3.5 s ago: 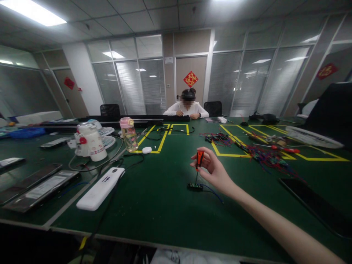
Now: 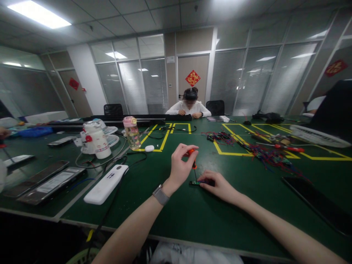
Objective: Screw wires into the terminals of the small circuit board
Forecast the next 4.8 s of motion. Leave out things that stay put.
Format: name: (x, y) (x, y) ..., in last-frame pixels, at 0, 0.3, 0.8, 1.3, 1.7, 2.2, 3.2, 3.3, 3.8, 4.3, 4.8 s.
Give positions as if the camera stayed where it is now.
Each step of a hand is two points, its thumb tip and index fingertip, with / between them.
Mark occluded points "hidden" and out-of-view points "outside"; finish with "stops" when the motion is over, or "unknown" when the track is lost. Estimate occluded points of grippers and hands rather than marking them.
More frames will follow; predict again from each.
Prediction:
left hand: (197, 152)/(198, 149) (193, 151)/(199, 142) (196, 152)/(199, 146) (196, 153)/(201, 146) (194, 152)/(199, 142) (195, 153)/(200, 143) (195, 153)/(199, 141) (195, 152)/(199, 141) (195, 154)/(200, 142) (195, 154)/(200, 142) (198, 153)/(199, 147)

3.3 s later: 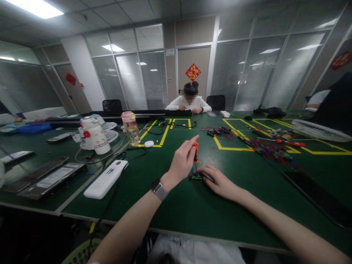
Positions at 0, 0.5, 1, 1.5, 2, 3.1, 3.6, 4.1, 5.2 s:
left hand: (195, 148)/(199, 136) (195, 149)/(200, 137) (196, 149)/(200, 137) (198, 148)/(199, 142) (195, 147)/(197, 140) (198, 147)/(200, 144) (198, 147)/(198, 142) (197, 146)/(198, 142) (201, 150)/(202, 144)

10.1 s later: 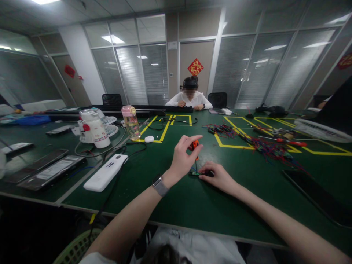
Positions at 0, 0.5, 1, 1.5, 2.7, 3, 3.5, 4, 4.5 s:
left hand: (201, 146)/(203, 137) (198, 145)/(199, 133) (196, 144)/(200, 135) (198, 145)/(200, 137) (194, 142)/(199, 137) (195, 142)/(200, 138) (195, 143)/(199, 134) (198, 145)/(204, 133) (200, 144)/(206, 136)

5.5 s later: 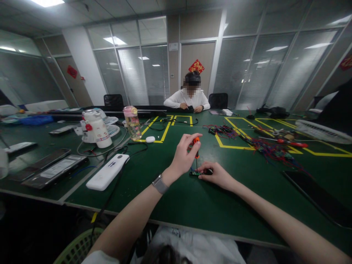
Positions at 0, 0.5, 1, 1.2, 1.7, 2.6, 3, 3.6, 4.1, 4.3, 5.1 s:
left hand: (199, 143)/(203, 137) (200, 143)/(204, 137) (196, 140)/(199, 136) (194, 139)/(199, 134) (192, 139)/(195, 136) (198, 143)/(200, 137) (200, 144)/(203, 138) (195, 142)/(201, 134) (196, 142)/(201, 134) (198, 143)/(200, 139) (197, 143)/(202, 136)

